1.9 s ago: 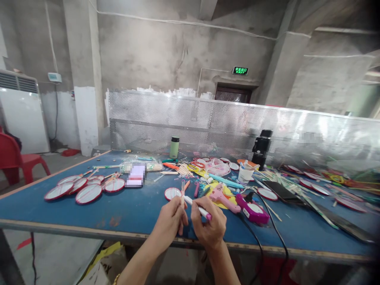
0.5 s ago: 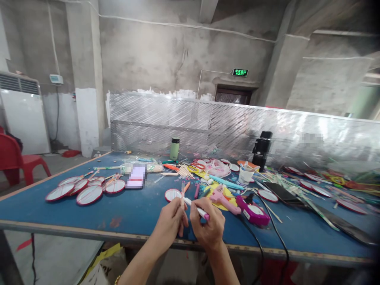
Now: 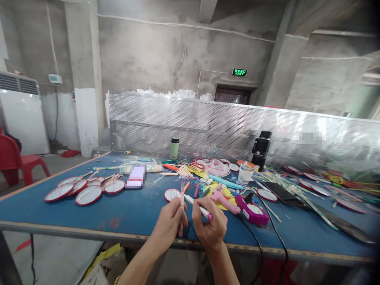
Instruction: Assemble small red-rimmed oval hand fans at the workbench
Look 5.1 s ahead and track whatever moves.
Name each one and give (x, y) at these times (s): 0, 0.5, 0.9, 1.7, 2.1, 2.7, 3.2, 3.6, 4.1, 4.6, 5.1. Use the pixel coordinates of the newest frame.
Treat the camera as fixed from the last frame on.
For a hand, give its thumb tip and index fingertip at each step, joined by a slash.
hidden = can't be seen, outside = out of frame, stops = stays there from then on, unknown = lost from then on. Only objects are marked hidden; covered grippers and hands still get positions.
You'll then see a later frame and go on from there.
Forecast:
white marker with magenta end: (199, 206) (198, 208) (199, 208) (207, 200) (207, 201) (206, 194) (194, 183) (194, 184) (193, 186) stops
thin flat bamboo stick: (182, 198) (182, 198) (182, 198) (178, 197) (182, 200) (174, 175) (182, 159) (180, 162) (180, 161) (183, 172) (184, 172)
orange marker: (186, 187) (186, 187) (186, 187) (186, 187) (186, 187) (186, 187) (186, 187) (186, 187) (182, 188) (207, 167) (200, 175)
left hand: (187, 205)/(187, 211) (187, 205)/(186, 212) (187, 205)/(187, 212) (187, 206)/(186, 207) (189, 209)/(187, 212) (178, 183)/(174, 189) (186, 165)/(183, 169) (183, 168)/(180, 172) (184, 169)/(181, 173) (188, 175)/(184, 179) (189, 177)/(186, 179)
right hand: (196, 205)/(193, 208) (194, 206)/(192, 210) (196, 207)/(193, 210) (200, 205)/(199, 195) (199, 207)/(198, 196) (199, 204)/(200, 189) (189, 191)/(191, 191) (187, 190)/(192, 189) (184, 188)/(184, 190) (207, 167)/(205, 168) (199, 176)/(198, 177)

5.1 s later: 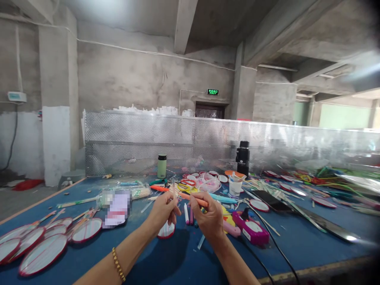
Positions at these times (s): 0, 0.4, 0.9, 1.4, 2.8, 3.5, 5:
left hand: (180, 199)/(178, 202) (183, 202)/(179, 205) (184, 205)/(180, 207) stops

